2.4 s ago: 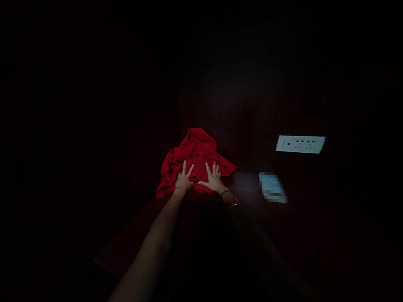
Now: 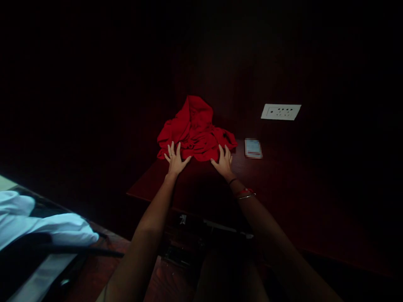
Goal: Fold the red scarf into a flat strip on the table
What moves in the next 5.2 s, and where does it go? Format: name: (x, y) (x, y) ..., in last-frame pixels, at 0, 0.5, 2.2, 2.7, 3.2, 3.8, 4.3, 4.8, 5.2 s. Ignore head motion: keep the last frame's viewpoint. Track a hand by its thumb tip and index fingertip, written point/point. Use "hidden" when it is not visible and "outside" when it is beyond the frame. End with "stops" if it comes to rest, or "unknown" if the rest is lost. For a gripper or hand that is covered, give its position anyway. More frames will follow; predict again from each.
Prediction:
red scarf with fringe: hidden hidden (233, 153) (266, 173) (311, 200) (245, 169) (243, 172) (228, 162) (227, 173)
crumpled red cloth: (192, 128) (189, 127) (187, 137) (192, 138) (196, 136) stops
left hand: (191, 157)/(180, 142) (184, 150)/(173, 140) (184, 147)/(173, 136) (185, 148)/(174, 137) (188, 149)/(179, 138) (228, 165)/(226, 149) (217, 158)/(218, 154) (168, 140)/(168, 141) (230, 177)/(231, 163)
right hand: (212, 158)/(220, 145) (206, 145)/(212, 133) (214, 161)/(216, 144) unknown

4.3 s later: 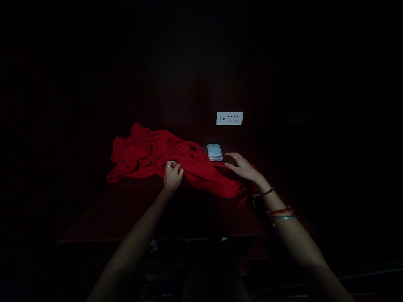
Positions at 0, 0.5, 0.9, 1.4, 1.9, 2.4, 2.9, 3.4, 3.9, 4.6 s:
red scarf with fringe: (208, 176) (191, 171) (193, 181) (193, 179) (203, 178) (204, 179) (204, 177) (208, 184) (209, 184) (208, 180)
left hand: (182, 168)/(182, 164) (119, 159)/(120, 159) (196, 185)/(195, 171) (180, 173)/(187, 167) (203, 169)/(204, 168) (204, 168)/(205, 168) (203, 166)/(205, 166) (210, 172)/(209, 172) (209, 173)/(209, 173) (206, 166)/(205, 169)

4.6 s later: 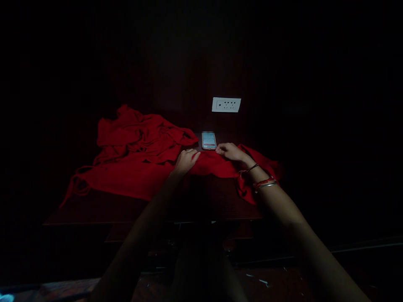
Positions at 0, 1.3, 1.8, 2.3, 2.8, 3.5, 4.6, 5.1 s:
red scarf with fringe: (200, 168) (198, 172) (193, 167) (190, 168) (189, 161) (174, 141) (157, 166) (152, 166)
left hand: (199, 154)/(198, 157) (193, 167)/(195, 165) (188, 149)/(192, 147) (178, 156)/(177, 156) (159, 161)/(161, 147) (138, 78)/(145, 86) (71, 75)/(81, 89) (76, 76)/(85, 96)
right hand: (217, 153)/(215, 154) (210, 165)/(213, 166) (204, 153)/(203, 154) (208, 148)/(209, 153) (233, 136)/(233, 142) (209, 152)/(210, 138) (190, 150)/(189, 143) (166, 162)/(165, 150)

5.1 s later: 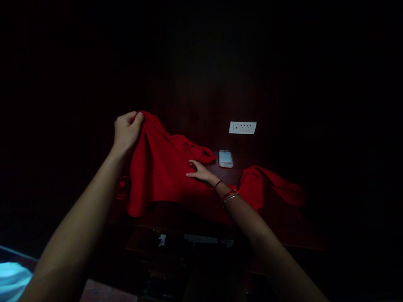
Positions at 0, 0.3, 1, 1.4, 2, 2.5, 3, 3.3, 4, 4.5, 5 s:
red scarf with fringe: (176, 179) (178, 179) (194, 183) (194, 158) (199, 192) (205, 181) (198, 180) (207, 189) (210, 181) (210, 182) (193, 183)
left hand: (141, 115)/(142, 126) (137, 135)/(131, 133) (184, 132)/(186, 134) (160, 130)/(161, 129) (224, 170)/(226, 163) (216, 156)/(215, 160) (184, 147)/(184, 149) (214, 176)/(217, 170) (207, 168)/(208, 166) (206, 169)/(206, 166) (222, 175)/(222, 166)
right hand: (187, 176)/(187, 166) (198, 164)/(201, 169) (225, 187)/(231, 190) (253, 138)/(251, 139) (233, 156)/(235, 158) (245, 186)/(242, 184) (231, 186)/(230, 184) (230, 174)/(230, 176) (247, 168)/(246, 169) (246, 190)/(248, 191) (244, 176)/(245, 178)

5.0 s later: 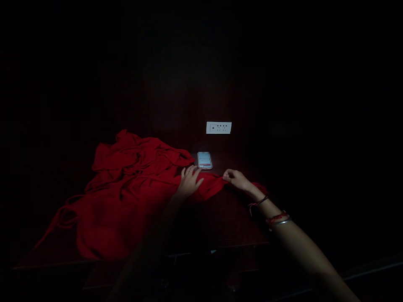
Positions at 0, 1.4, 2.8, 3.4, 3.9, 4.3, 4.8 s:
red scarf with fringe: (170, 191) (170, 193) (188, 191) (188, 190) (188, 192) (187, 188) (191, 185)
left hand: (201, 178)/(201, 168) (193, 174)/(195, 171) (183, 171)/(188, 166) (185, 171)/(188, 167) (186, 171)/(189, 168) (177, 166)/(180, 162) (187, 151)/(190, 146)
right hand: (224, 177)/(224, 179) (223, 180)/(223, 182) (242, 172)/(243, 174) (236, 174)/(237, 176) (238, 170)/(238, 171) (243, 172)/(247, 172) (248, 146)/(248, 147)

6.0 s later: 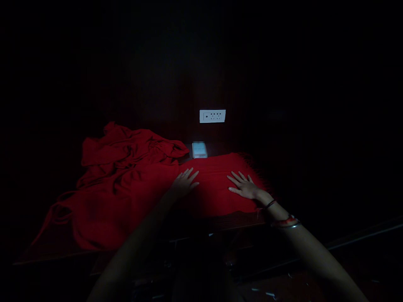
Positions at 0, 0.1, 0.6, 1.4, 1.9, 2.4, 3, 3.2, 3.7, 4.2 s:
left hand: (197, 183)/(197, 173) (194, 184)/(194, 175) (196, 186)/(193, 174) (190, 180)/(187, 171) (203, 189)/(204, 176) (198, 182)/(198, 173) (201, 193)/(201, 176) (202, 194)/(202, 179) (201, 194)/(199, 176) (194, 184)/(190, 171)

